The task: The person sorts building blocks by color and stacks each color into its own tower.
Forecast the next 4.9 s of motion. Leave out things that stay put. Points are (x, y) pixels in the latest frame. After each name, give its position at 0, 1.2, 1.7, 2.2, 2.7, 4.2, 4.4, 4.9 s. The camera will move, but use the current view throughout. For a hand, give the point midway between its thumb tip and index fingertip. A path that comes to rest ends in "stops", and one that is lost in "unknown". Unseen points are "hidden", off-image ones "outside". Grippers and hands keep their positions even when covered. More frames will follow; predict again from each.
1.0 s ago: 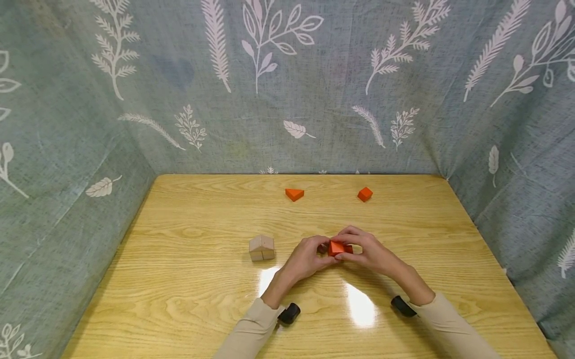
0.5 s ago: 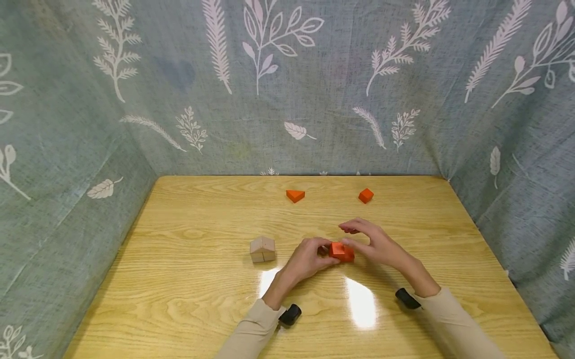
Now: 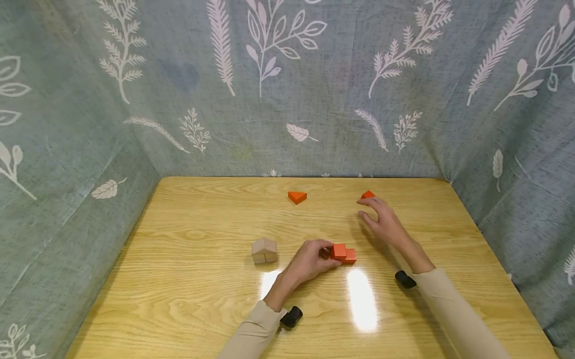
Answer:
orange cube block: (367, 195) (367, 202) (364, 214) (362, 226) (357, 242) (353, 249) stops
right hand: (353, 209) (361, 201) (356, 215) (356, 228) (352, 244) (346, 254) (345, 247) (341, 218)

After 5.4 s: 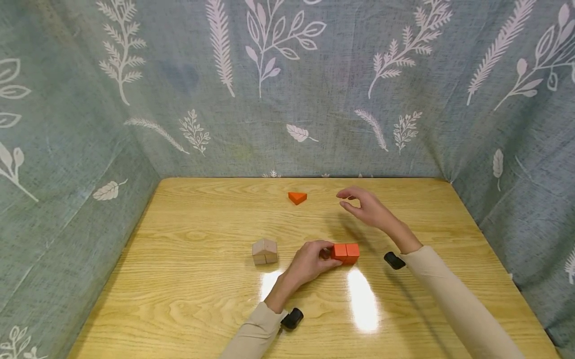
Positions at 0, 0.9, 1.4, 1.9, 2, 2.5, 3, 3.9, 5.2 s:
orange triangular block: (297, 197) (297, 197) (297, 197) (297, 198) (298, 198) (303, 198) (311, 196) (330, 203) (349, 230)
right hand: (332, 201) (305, 191) (291, 196) (290, 201) (290, 203) (293, 203) (300, 200) (319, 204) (342, 231)

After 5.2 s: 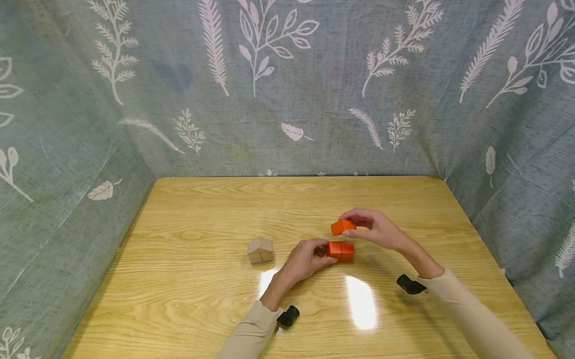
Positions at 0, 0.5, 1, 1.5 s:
orange triangular block: (343, 227) (342, 241) stops
right hand: (336, 229) (337, 241) (336, 246) (336, 246)

